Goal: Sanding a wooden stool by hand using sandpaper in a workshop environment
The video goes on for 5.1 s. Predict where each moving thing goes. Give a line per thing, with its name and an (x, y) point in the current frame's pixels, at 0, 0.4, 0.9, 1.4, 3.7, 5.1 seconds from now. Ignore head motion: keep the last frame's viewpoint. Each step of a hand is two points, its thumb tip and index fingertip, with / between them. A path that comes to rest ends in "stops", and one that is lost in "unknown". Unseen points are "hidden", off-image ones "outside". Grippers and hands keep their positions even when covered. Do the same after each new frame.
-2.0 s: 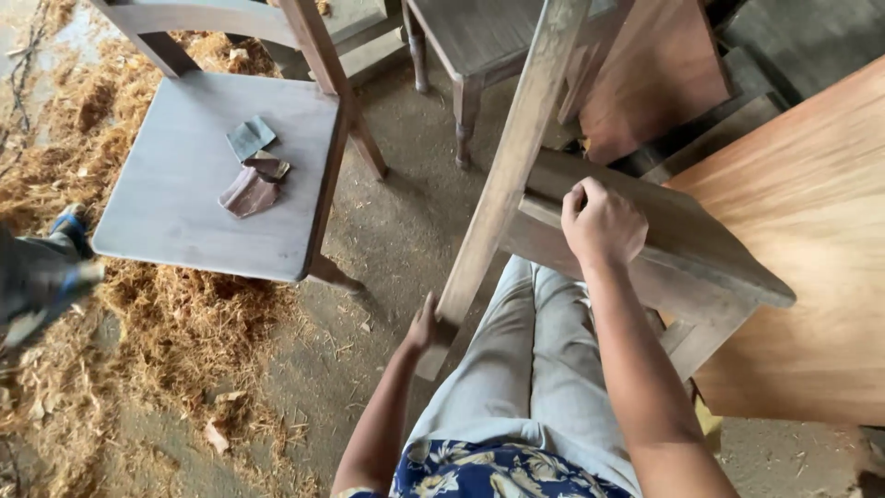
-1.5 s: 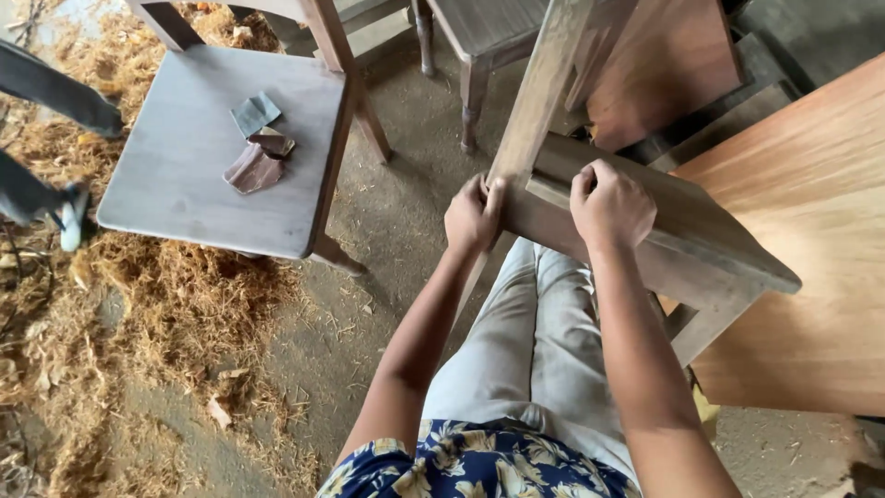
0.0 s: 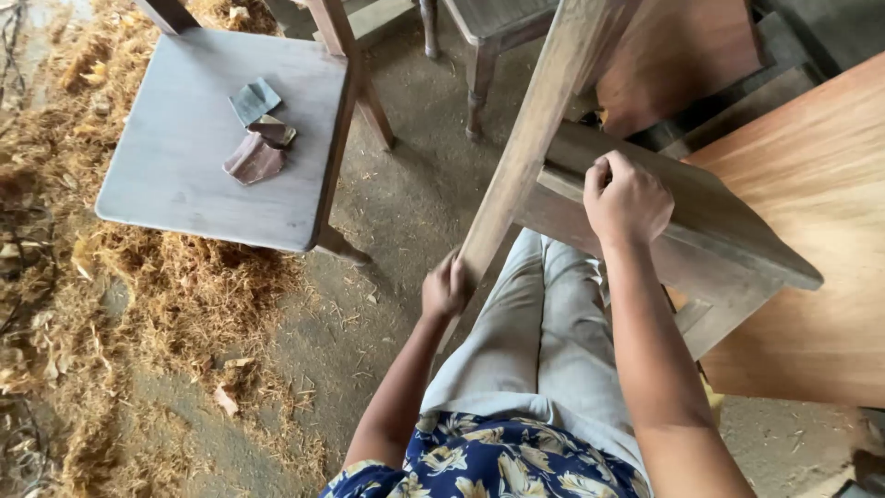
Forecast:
folded reddish-brown sandpaper: hidden hidden (434, 324) (587, 320) (831, 452) (645, 412)
left hand: (458, 268)/(461, 253) (471, 233)/(471, 234) (422, 303)/(420, 310) (581, 298)/(582, 290) (414, 337)/(399, 322) (475, 247)/(447, 227)
right hand: (606, 167)/(604, 171) (604, 165)/(605, 171) (594, 197)/(599, 194) (590, 324)/(592, 318) (810, 451)/(820, 436) (638, 415)/(644, 421)

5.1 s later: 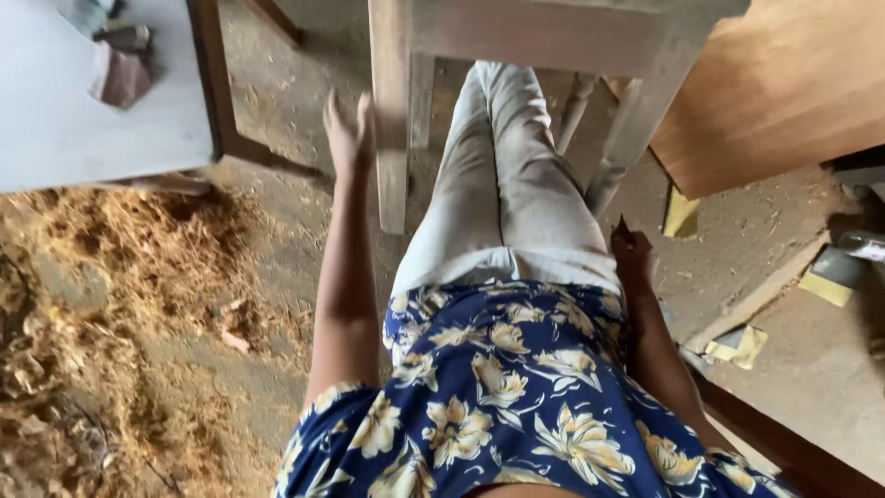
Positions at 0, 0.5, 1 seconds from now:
folded reddish-brown sandpaper: (622, 230) (620, 227) (655, 196)
left hand: (369, 100)/(336, 92) (393, 165)/(381, 158) (367, 194)/(321, 177)
right hand: (616, 234)/(624, 239) (615, 234)/(621, 237) (654, 196)/(658, 200)

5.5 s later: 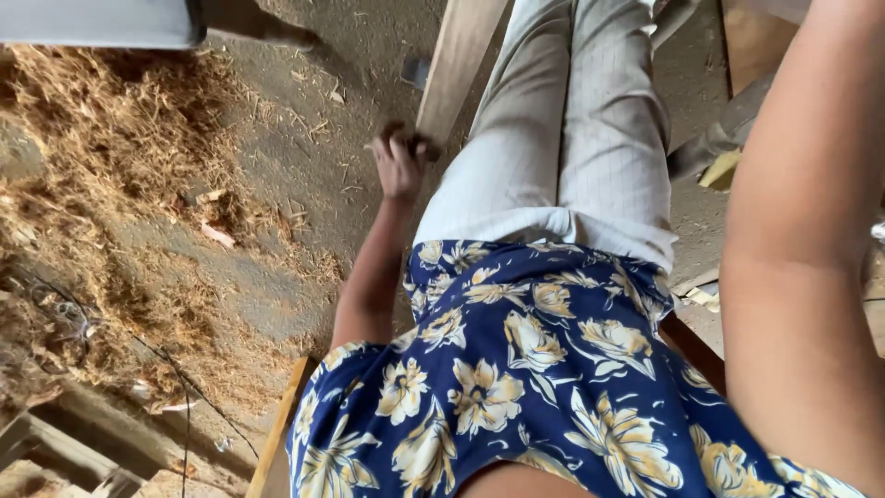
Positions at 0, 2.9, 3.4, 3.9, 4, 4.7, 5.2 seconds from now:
folded reddish-brown sandpaper: (415, 142) hidden (415, 67) (421, 5) (415, 137) (729, 81) (642, 105)
left hand: (432, 134)/(410, 127) outside (437, 62)/(410, 52) outside (415, 130)/(396, 115) (717, 2)/outside (414, 219)/(423, 193)

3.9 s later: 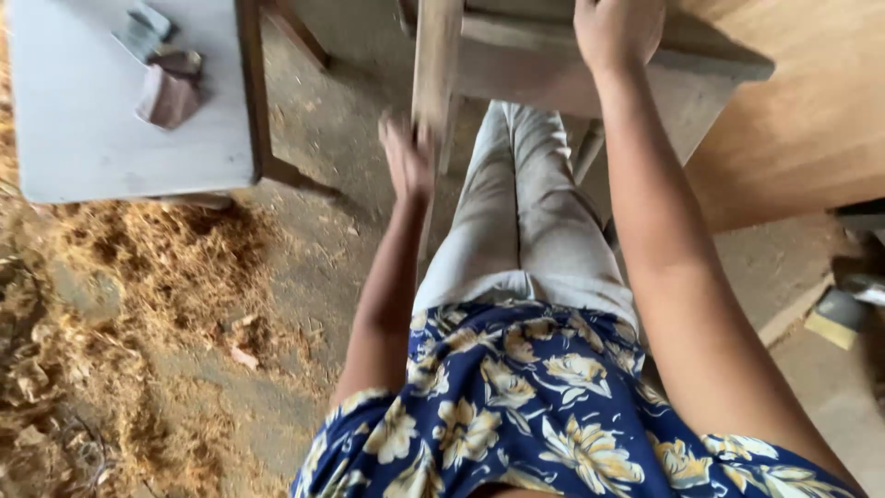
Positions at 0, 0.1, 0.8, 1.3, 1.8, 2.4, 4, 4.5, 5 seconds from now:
wooden chair with pale sanded frame: (560, 72) (562, 86) (577, 79) (577, 79) (577, 79) (577, 79) hidden hidden (542, 59)
folded reddish-brown sandpaper: (418, 134) (417, 220) (615, 156) (579, 184) (614, 194) (543, 124) (388, 194) (394, 188) (408, 152)
left hand: (424, 124)/(389, 107) (417, 215)/(402, 207) (576, 110)/(562, 51) (419, 291)/(425, 267) (419, 145)/(385, 117) (399, 291)/(395, 291) (393, 196)/(390, 192) (397, 184)/(393, 190) (423, 155)/(408, 155)
right hand: outside (593, 7)/outside (620, 145)/(612, 141) (592, 173)/(597, 176) (633, 191)/(623, 185) (548, 129)/(541, 119) unknown

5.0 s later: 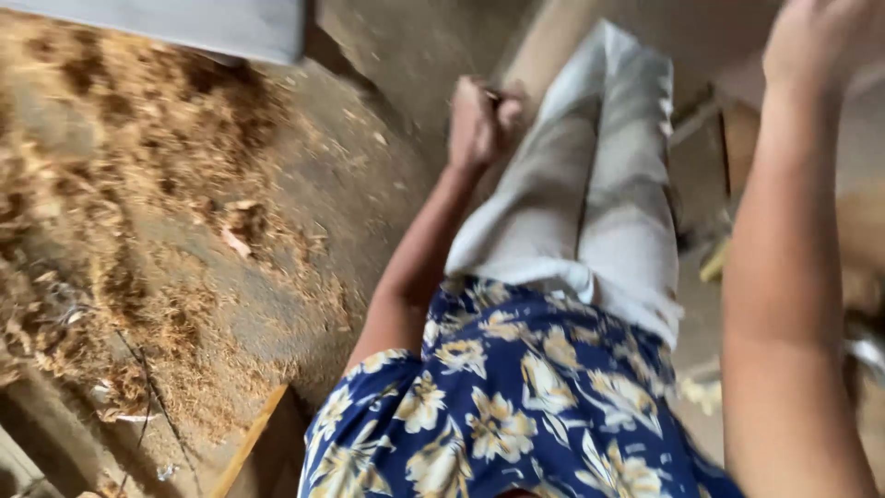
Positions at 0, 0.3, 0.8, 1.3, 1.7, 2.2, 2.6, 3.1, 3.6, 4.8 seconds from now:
wooden chair with pale sanded frame: (705, 35) (711, 26) (717, 45) (724, 34) (726, 44) (707, 57) (717, 69) (722, 56) (721, 83) (727, 83)
folded reddish-brown sandpaper: (495, 100) (445, 201) (444, 206) (453, 186) (482, 133) (472, 136) (436, 230) (475, 162) (502, 129) (485, 146)
left hand: (513, 110)/(493, 102) (461, 198)/(445, 193) (452, 211)/(437, 199) (456, 180)/(444, 173) (491, 131)/(476, 127) (480, 142)/(463, 130) (445, 230)/(432, 220) (490, 178)/(483, 173) (516, 141)/(494, 128) (491, 158)/(473, 144)
right hand: outside outside outside outside outside outside outside outside outside/(783, 0) (784, 1)/(765, 9)

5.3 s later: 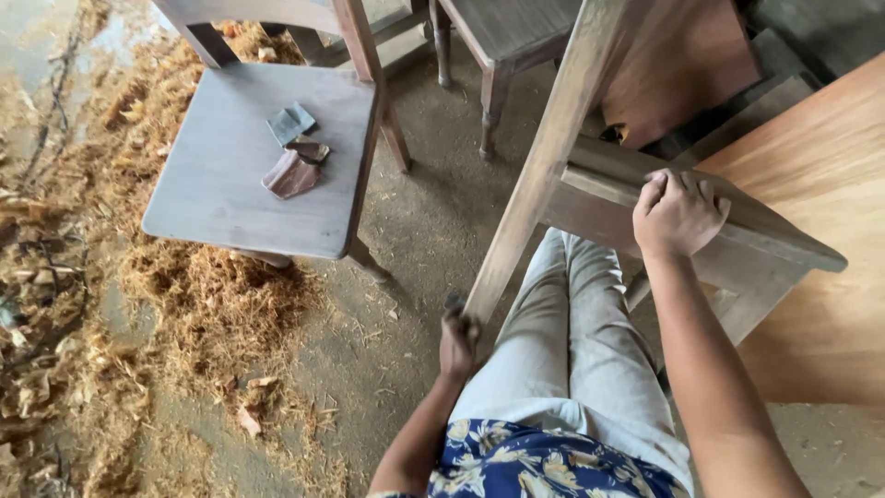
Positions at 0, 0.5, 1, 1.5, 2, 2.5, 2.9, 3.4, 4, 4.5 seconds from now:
folded reddish-brown sandpaper: (466, 322) (454, 348) (459, 344) (485, 282) (479, 286) (478, 294) (460, 342) (478, 305) (492, 268) (461, 320)
left hand: (459, 319)/(462, 304) (460, 340)/(453, 327) (465, 350)/(461, 331) (485, 286)/(482, 277) (491, 294)/(476, 286) (479, 293)/(477, 281) (471, 339)/(460, 335) (493, 310)/(479, 308) (508, 275)/(488, 265) (474, 320)/(461, 311)

